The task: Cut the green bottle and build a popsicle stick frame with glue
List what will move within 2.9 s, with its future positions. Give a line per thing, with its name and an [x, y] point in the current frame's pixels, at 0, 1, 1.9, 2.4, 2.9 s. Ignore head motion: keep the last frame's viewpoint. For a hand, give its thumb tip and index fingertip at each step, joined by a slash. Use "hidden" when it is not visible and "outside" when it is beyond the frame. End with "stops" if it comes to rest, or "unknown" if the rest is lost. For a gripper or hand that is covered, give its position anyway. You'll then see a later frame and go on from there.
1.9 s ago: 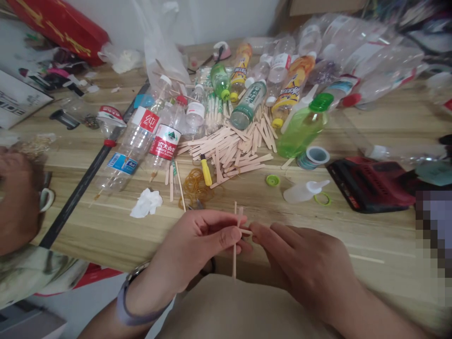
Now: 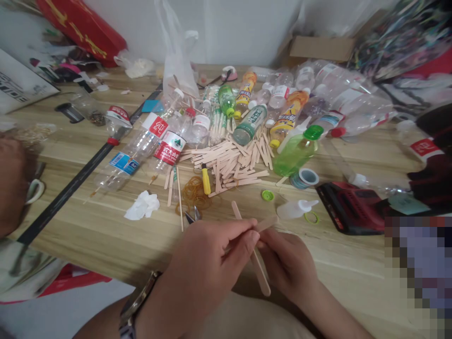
popsicle stick cross with wooden axle: [252, 237] [232, 252] [268, 234] [269, 231] [259, 234]
left hand: [260, 231]/[264, 241] [226, 181]/[257, 185] [271, 213]/[271, 235] [280, 244]/[276, 240] [264, 240]/[277, 234]
right hand: [258, 239]/[252, 252] [255, 248]/[245, 251] [272, 241]/[255, 250] [277, 234]/[264, 234] [276, 241]/[262, 248]

